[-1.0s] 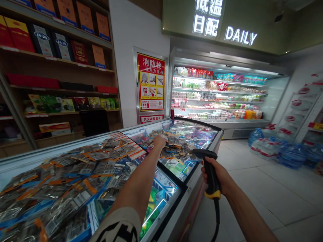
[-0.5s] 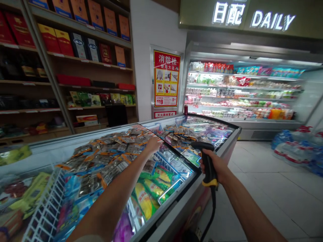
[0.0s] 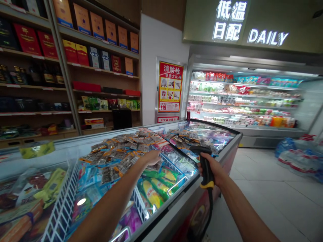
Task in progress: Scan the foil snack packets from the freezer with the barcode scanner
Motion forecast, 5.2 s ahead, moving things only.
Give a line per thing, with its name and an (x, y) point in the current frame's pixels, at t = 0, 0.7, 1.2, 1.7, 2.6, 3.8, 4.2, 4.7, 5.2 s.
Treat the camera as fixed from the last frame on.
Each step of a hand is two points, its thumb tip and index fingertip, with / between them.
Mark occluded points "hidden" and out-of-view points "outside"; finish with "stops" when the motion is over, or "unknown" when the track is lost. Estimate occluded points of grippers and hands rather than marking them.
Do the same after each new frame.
black and yellow barcode scanner: (205, 167) (211, 165) (204, 161) (204, 159) (200, 158) (201, 152) (204, 149) (208, 154) (204, 156)
blue-edged foil snack packet: (155, 163) (175, 144) (174, 143) (168, 145) (174, 141) (172, 138) (172, 137) (176, 143) (175, 143)
left hand: (160, 160)/(163, 156) (172, 138)/(173, 140) (170, 142)/(169, 138) (170, 144)/(168, 143) (172, 144)/(171, 143) (172, 144)/(170, 143) (171, 144)/(169, 143) (175, 145)/(173, 144) (175, 144)/(172, 145)
right hand: (201, 154)/(199, 158) (204, 151)/(203, 156) (199, 150)/(198, 154) (200, 148)/(198, 152) (196, 147)/(195, 152) (195, 140)/(194, 146) (197, 137)/(196, 142) (203, 143)/(202, 147) (199, 145)/(199, 149)

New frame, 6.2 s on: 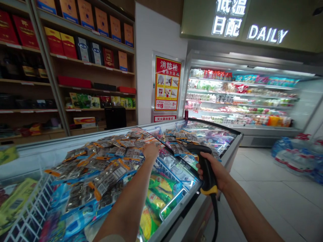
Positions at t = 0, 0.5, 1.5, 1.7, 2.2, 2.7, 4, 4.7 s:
black and yellow barcode scanner: (206, 169) (204, 169) (206, 166) (205, 165) (211, 164) (215, 167) (205, 165) (208, 176)
orange-edged foil snack packet: (150, 143) (165, 146) (169, 141) (170, 141) (169, 144) (176, 144) hidden hidden
left hand: (160, 147)/(156, 146) (166, 151)/(165, 142) (170, 149)/(169, 137) (170, 149)/(169, 138) (171, 150)/(169, 139) (181, 147)/(176, 142) unknown
right hand: (199, 154)/(198, 160) (198, 153)/(196, 160) (198, 150)/(197, 156) (197, 150)/(195, 156) (205, 149)/(204, 155) (208, 153)/(208, 159) (198, 151)/(197, 156) (199, 159)/(198, 165)

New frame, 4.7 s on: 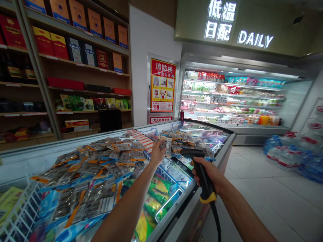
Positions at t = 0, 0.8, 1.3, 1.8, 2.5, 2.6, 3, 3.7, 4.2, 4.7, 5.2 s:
black and yellow barcode scanner: (202, 175) (204, 177) (218, 167) (226, 169) (209, 173) (209, 174) (209, 173) (205, 172) (205, 171) (207, 171) (209, 168)
orange-edged foil snack packet: (166, 147) (166, 146) (176, 146) (189, 152) hidden hidden hidden hidden hidden hidden hidden
orange-edged foil snack packet: hidden hidden hidden hidden (133, 148) (133, 148) (143, 144) (169, 143) (170, 142) (169, 144) (168, 145)
left hand: (165, 148)/(165, 141) (164, 147)/(164, 141) (178, 151)/(177, 144) (191, 157)/(189, 148) (141, 151)/(139, 147) (142, 151)/(141, 148) (145, 146)/(147, 146) (167, 147)/(164, 138) (169, 148)/(166, 138) (170, 149)/(167, 143) (170, 152)/(168, 144)
right hand: (194, 159)/(193, 165) (194, 158)/(193, 165) (212, 153)/(211, 158) (220, 155)/(219, 160) (202, 157)/(201, 164) (202, 158)/(201, 164) (202, 158)/(202, 165) (197, 156)/(195, 162) (197, 154)/(195, 160) (199, 153)/(198, 161) (200, 151)/(199, 158)

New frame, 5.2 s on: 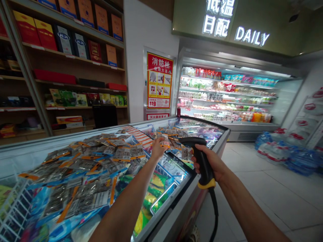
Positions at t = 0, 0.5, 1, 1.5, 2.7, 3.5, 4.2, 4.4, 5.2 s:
black and yellow barcode scanner: (203, 162) (208, 160) (209, 164) (207, 171) (202, 169) (218, 165) (215, 168) (213, 166) (204, 173)
orange-edged foil snack packet: (164, 141) (171, 143) hidden hidden hidden hidden hidden hidden hidden
orange-edged foil snack packet: hidden hidden hidden (141, 151) (165, 141) (176, 142) (172, 146) (172, 146) hidden
left hand: (166, 147)/(164, 139) (174, 150)/(173, 141) (166, 148)/(164, 140) (146, 153)/(142, 149) (161, 143)/(162, 136) (177, 143)/(174, 136) (158, 145)/(156, 137) unknown
right hand: (195, 146)/(193, 152) (201, 145)/(200, 151) (202, 149)/(200, 154) (200, 154)/(199, 160) (194, 152)/(191, 158) (212, 151)/(210, 156) (211, 154)/(209, 159) (207, 152)/(206, 157) (196, 156)/(195, 163)

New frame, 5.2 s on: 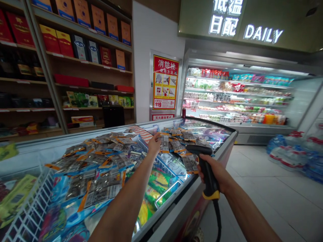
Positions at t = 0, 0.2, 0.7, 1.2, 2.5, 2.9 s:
black and yellow barcode scanner: (207, 171) (203, 173) (206, 169) (227, 168) (197, 170) (183, 166)
orange-edged foil snack packet: (164, 143) (164, 142) (165, 141) (181, 142) hidden hidden
orange-edged foil snack packet: (103, 190) (103, 190) (103, 190) (103, 190) (111, 188) (119, 188)
left hand: (160, 141)/(160, 133) (160, 141)/(160, 133) (161, 140)/(161, 133) (181, 143)/(179, 135) (130, 165)/(129, 154) (143, 162)/(141, 153)
right hand: (200, 155)/(198, 162) (194, 156)/(192, 162) (198, 153)/(196, 158) (220, 154)/(218, 157) (190, 156)/(190, 163) (177, 153)/(176, 158)

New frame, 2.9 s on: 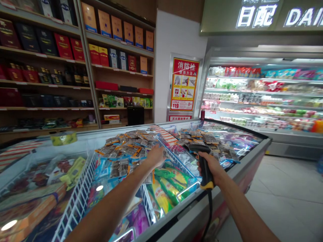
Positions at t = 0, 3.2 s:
left hand: (165, 158)/(163, 149) (175, 135)/(176, 135)

